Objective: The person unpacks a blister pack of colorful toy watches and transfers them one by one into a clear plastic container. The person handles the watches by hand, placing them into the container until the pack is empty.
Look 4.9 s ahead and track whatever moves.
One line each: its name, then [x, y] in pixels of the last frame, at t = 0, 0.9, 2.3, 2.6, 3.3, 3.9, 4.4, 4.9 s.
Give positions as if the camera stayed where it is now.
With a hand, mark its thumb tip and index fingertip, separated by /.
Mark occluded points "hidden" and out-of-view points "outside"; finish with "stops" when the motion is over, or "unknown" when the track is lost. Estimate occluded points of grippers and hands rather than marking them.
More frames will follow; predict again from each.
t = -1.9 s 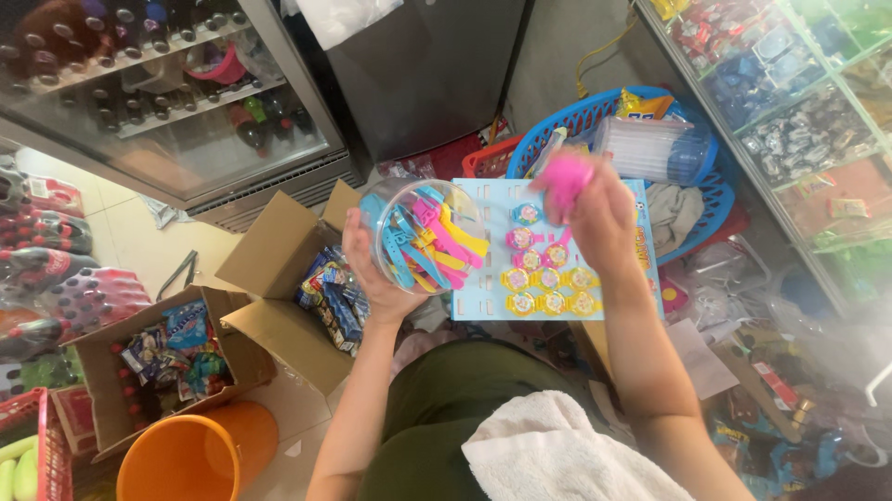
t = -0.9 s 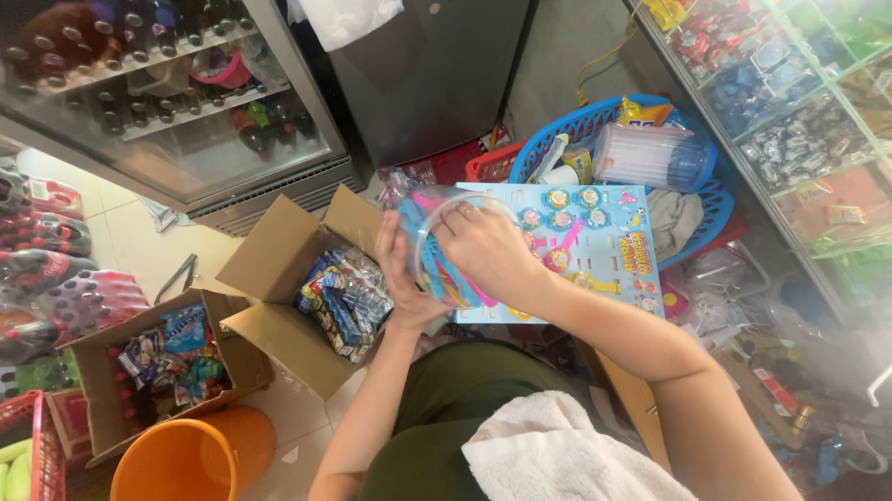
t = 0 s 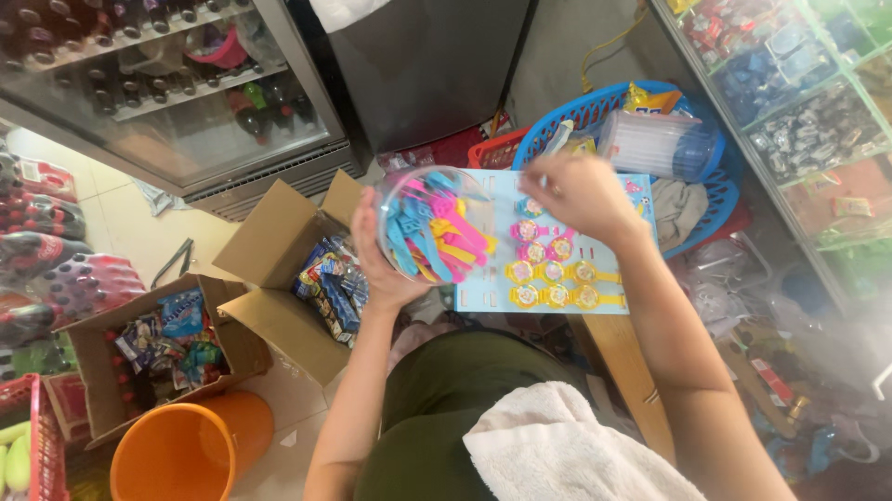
clear plastic container: [429, 225] [442, 225] [420, 214] [411, 207] [471, 236] [487, 238] [489, 231] [506, 236]
blue toy watch: [531, 207] [531, 207] [531, 207] [531, 207] [538, 200] [543, 195] [601, 128] hidden
left hand: [461, 264]/[370, 209] [464, 255]/[379, 207] [460, 258]/[377, 202] [452, 252]/[364, 200] [493, 281]/[423, 217] [504, 284]/[441, 216] [499, 263]/[436, 212] [531, 289]/[478, 215]
right hand: [523, 185]/[530, 179] [505, 241]/[518, 227] [532, 188]/[530, 167] [535, 223]/[534, 196] [517, 228]/[515, 199] [512, 216]/[520, 182] [587, 161]/[555, 145] [512, 235]/[500, 201]

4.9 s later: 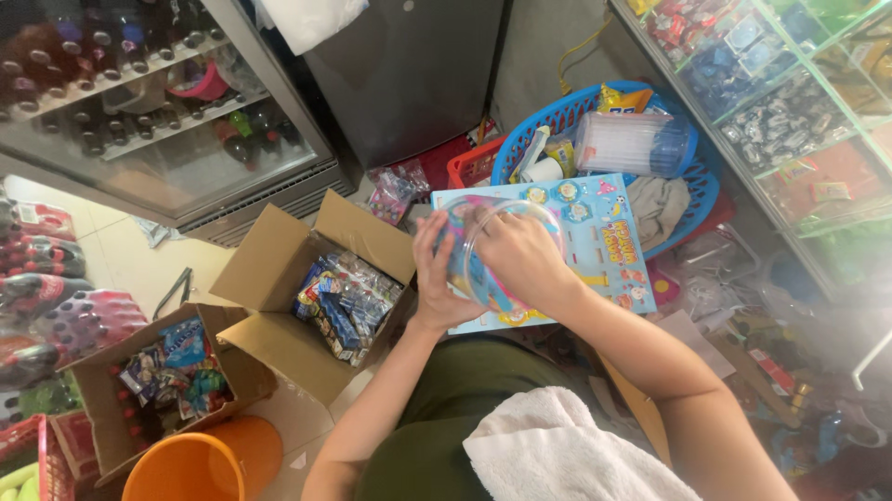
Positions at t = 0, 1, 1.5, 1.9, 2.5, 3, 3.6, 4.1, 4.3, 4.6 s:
clear plastic container: [481, 250] [436, 192] [448, 220] [488, 204] [502, 187] [506, 184] [508, 187] stops
pink toy watch: [515, 264] [515, 264] [515, 264] [515, 264] [514, 252] [500, 262] [509, 271] [520, 170] [514, 188] hidden
left hand: [511, 300]/[449, 232] [436, 242]/[389, 164] [470, 263]/[401, 212] [493, 259]/[440, 185] [504, 243]/[452, 169] [508, 241]/[457, 166] [506, 245]/[459, 167] [515, 247]/[463, 170] [519, 244]/[462, 171] [522, 234]/[470, 158]
right hand: [488, 248]/[472, 216] [529, 275]/[516, 246] [517, 282]/[510, 256] [515, 278]/[519, 258] [511, 262]/[515, 241] [503, 280]/[499, 250] [514, 288]/[509, 271] [522, 175]/[528, 157] [484, 182]/[496, 156] [527, 144]/[522, 135]

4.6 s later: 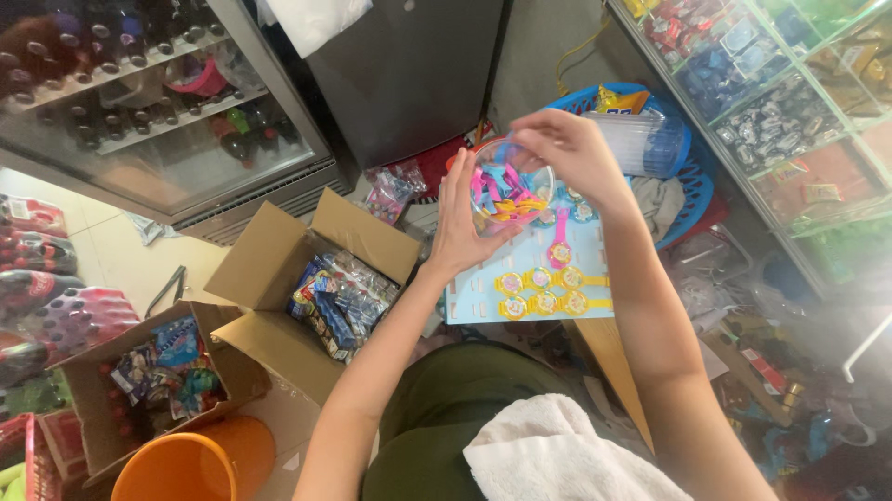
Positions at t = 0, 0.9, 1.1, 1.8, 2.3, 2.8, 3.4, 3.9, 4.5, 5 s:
clear plastic container: [510, 186] [519, 183] [515, 182] [509, 180] [514, 169] [510, 178] [517, 183] [512, 189] [518, 179] [504, 148]
blue toy watch: hidden [557, 214] [553, 217] [542, 215] [540, 213] [503, 143] [518, 155] hidden hidden hidden
left hand: [520, 230]/[469, 154] [516, 239]/[514, 155] [514, 229]/[509, 143] [498, 225]/[505, 127] [507, 217]/[502, 117] [509, 224]/[499, 115] [509, 233]/[501, 122] [525, 231]/[492, 126] [523, 232]/[524, 168] [516, 189]/[498, 110]
right hand: [525, 141]/[520, 132] [544, 226]/[559, 204] [541, 229]/[553, 209] [530, 226]/[545, 211] [535, 231]/[561, 214] [526, 158]/[524, 155] [532, 153]/[540, 154] [499, 199]/[495, 158] [549, 208]/[547, 179] [544, 217]/[543, 200]

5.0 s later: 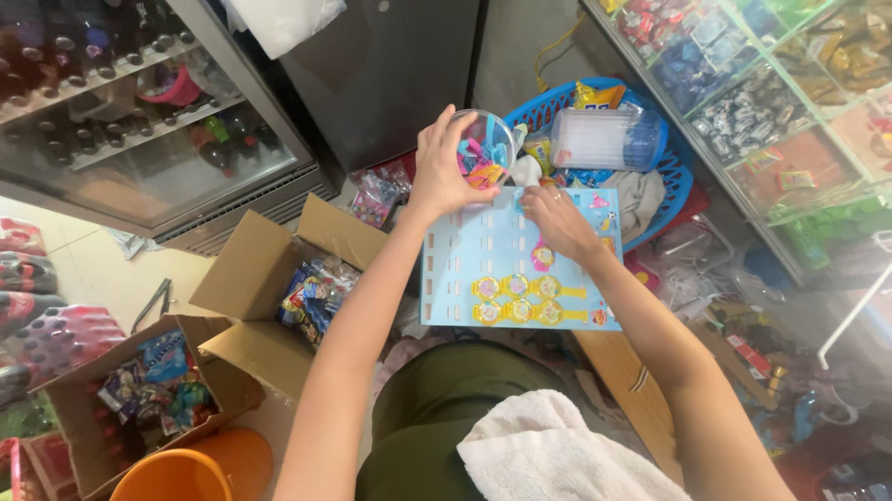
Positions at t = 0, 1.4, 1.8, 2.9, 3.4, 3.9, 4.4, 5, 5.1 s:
clear plastic container: [481, 152] [512, 187] [507, 166] [502, 160] [490, 168] [498, 174] stops
blue toy watch: [524, 198] [504, 149] hidden hidden hidden hidden hidden hidden hidden
blue toy watch: [557, 193] [557, 193] [557, 193] [572, 146] [501, 141] [515, 143] [496, 131] stops
left hand: [495, 191]/[473, 114] [519, 233]/[495, 120] [513, 211]/[479, 102] [509, 205]/[474, 98] [501, 193]/[473, 106] [501, 155]/[489, 126] [480, 167]/[485, 121] [486, 147]/[480, 127] [479, 176]/[495, 105]
right hand: [526, 218]/[524, 201] [501, 162]/[514, 156] [557, 172]/[555, 166] [583, 137]/[578, 122] [503, 130]/[505, 123] [530, 167]/[518, 147] [500, 142]/[511, 131] [496, 148]/[504, 139] [499, 150]/[506, 142]

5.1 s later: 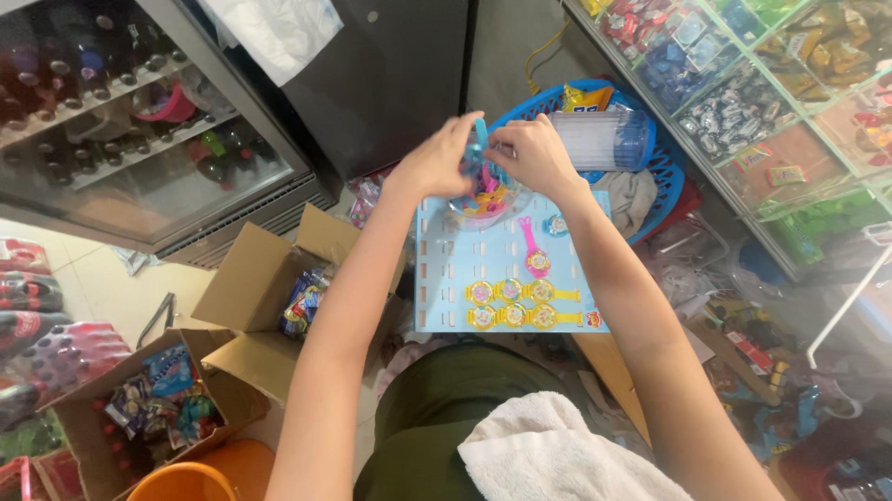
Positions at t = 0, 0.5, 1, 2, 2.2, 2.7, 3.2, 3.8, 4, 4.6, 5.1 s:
clear plastic container: [481, 186] [481, 186] [481, 186] [490, 181] [489, 175] [500, 185] stops
blue toy watch: [556, 225] [556, 225] [556, 225] [545, 204] [509, 185] [490, 178] [492, 183] [509, 170] [510, 176] hidden hidden
left hand: [469, 182]/[481, 111] [462, 164]/[451, 85] [490, 176]/[438, 91] [493, 236]/[445, 168] [480, 215]/[430, 155] [476, 186]/[459, 172] [472, 206]/[462, 185] [479, 207]/[490, 208] [475, 202]/[498, 190] [483, 208]/[490, 178] [484, 201]/[492, 171]
right hand: [488, 156]/[494, 148] [516, 160]/[523, 153] [544, 183]/[549, 175] [541, 218]/[540, 187] [522, 193]/[516, 175] [516, 187]/[505, 186] [511, 177]/[500, 174] [515, 176]/[508, 170] [526, 169]/[523, 165] [502, 194]/[504, 198] [524, 186]/[527, 165]

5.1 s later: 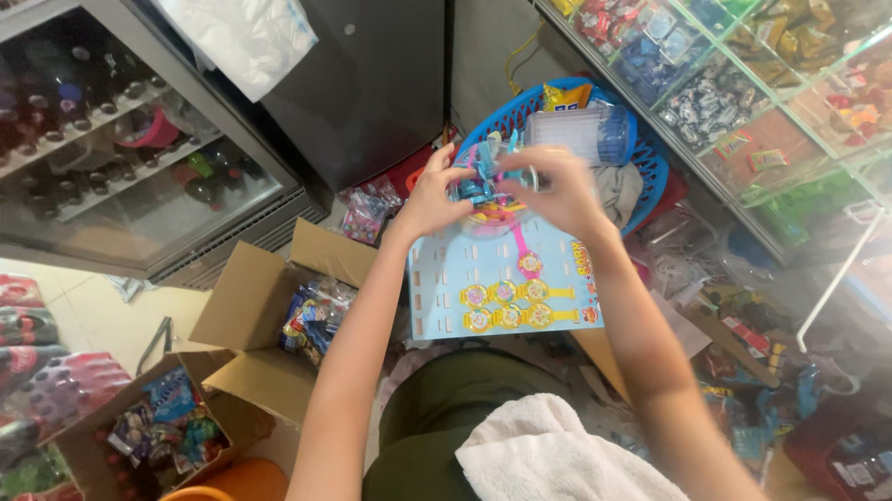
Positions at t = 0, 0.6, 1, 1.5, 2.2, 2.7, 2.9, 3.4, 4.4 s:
pink toy watch: [528, 263] [526, 251] [606, 218] [540, 154] [511, 187] [495, 194] stops
left hand: [470, 205]/[476, 174] [497, 232]/[476, 162] [500, 230]/[498, 211] [495, 230]/[508, 188] [502, 230]/[484, 204] [485, 179]/[472, 158] [425, 220]/[401, 194] [422, 272]/[396, 240] [427, 275]/[400, 243]
right hand: [507, 188]/[508, 167] [525, 253]/[535, 248] [627, 221]/[600, 208] [530, 170]/[549, 137] [517, 200]/[513, 187] [510, 191]/[509, 179] [544, 228]/[547, 222] [469, 299]/[470, 277] [476, 306]/[472, 280]

